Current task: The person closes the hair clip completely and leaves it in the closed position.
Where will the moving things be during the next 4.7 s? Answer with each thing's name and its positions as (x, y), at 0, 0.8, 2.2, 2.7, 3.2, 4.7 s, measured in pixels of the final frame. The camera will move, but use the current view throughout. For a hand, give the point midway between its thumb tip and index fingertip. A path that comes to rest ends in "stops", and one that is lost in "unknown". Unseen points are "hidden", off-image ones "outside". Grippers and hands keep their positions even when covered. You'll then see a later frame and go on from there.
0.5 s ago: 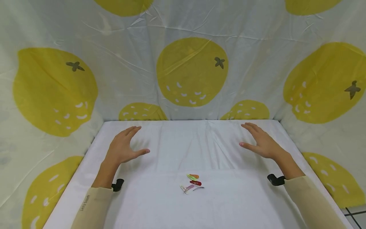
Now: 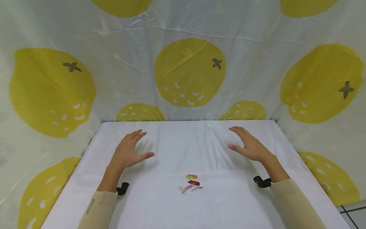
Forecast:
orange hair clip: (193, 176) (193, 176) (193, 176) (193, 175) (192, 176) (192, 156)
left hand: (146, 144) (157, 149) (180, 164) (182, 167) (182, 167) (187, 158)
right hand: (226, 138) (210, 147) (191, 174) (189, 177) (190, 178) (190, 159)

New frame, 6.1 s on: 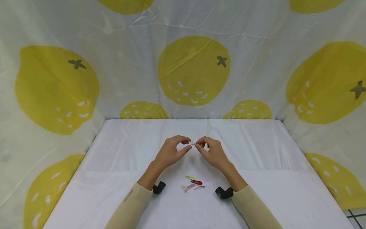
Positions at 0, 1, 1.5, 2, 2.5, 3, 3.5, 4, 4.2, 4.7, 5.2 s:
orange hair clip: (193, 143) (192, 142) (192, 142) (192, 143) (192, 144) (192, 141) (191, 134) (190, 134) stops
left hand: (187, 145) (186, 144) (186, 144) (186, 144) (186, 145) (185, 141) (185, 135) stops
right hand: (192, 146) (191, 144) (191, 144) (191, 144) (191, 146) (191, 141) (190, 135) stops

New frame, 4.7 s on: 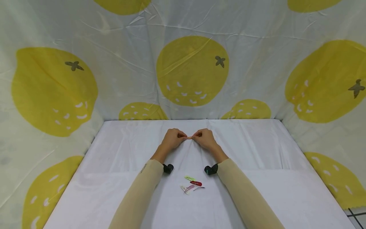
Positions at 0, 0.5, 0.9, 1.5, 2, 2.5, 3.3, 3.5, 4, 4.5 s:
left hand: (183, 138) (182, 137) (181, 138) (176, 143) (174, 150) (178, 160) (183, 175) (183, 177) stops
right hand: (189, 137) (190, 137) (191, 138) (196, 140) (199, 149) (198, 163) (193, 177) (191, 180) (188, 183) (188, 182)

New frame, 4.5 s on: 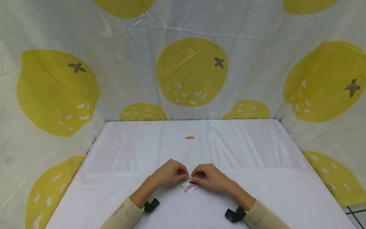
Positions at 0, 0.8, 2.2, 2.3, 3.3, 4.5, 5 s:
lime green hair clip: (190, 177) (193, 163) (192, 144) (192, 143) (192, 138) stops
left hand: (184, 179) (187, 165) (189, 145) (189, 144) (184, 140) stops
right hand: (188, 180) (189, 164) (193, 146) (193, 145) (191, 140) stops

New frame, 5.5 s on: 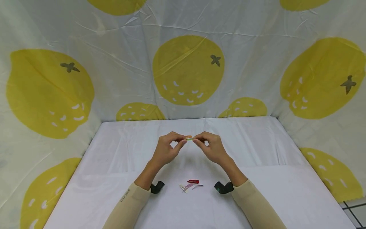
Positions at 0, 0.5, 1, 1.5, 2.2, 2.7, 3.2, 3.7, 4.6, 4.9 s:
left hand: (183, 141) (184, 141) (183, 142) (182, 140) (180, 138) (180, 140) (180, 140) (177, 142) (172, 149) (171, 152)
right hand: (190, 141) (190, 142) (190, 142) (189, 139) (187, 138) (188, 139) (187, 139) (188, 139) (194, 143) (198, 148)

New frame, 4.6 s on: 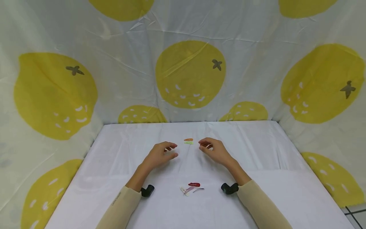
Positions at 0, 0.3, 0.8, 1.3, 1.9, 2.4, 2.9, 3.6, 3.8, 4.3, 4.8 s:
red hair clip: (194, 184) (194, 184) (194, 184) (194, 184) (194, 184) (193, 182) (192, 173) (193, 158) (194, 155) (193, 147) (192, 144)
left hand: (173, 151) (173, 154) (176, 166) (182, 175) (183, 182) (184, 182) (186, 176) (188, 161) (188, 157) (187, 149) (186, 144)
right hand: (196, 146) (200, 151) (199, 166) (194, 179) (193, 186) (193, 185) (191, 175) (193, 160) (193, 157) (191, 149) (190, 146)

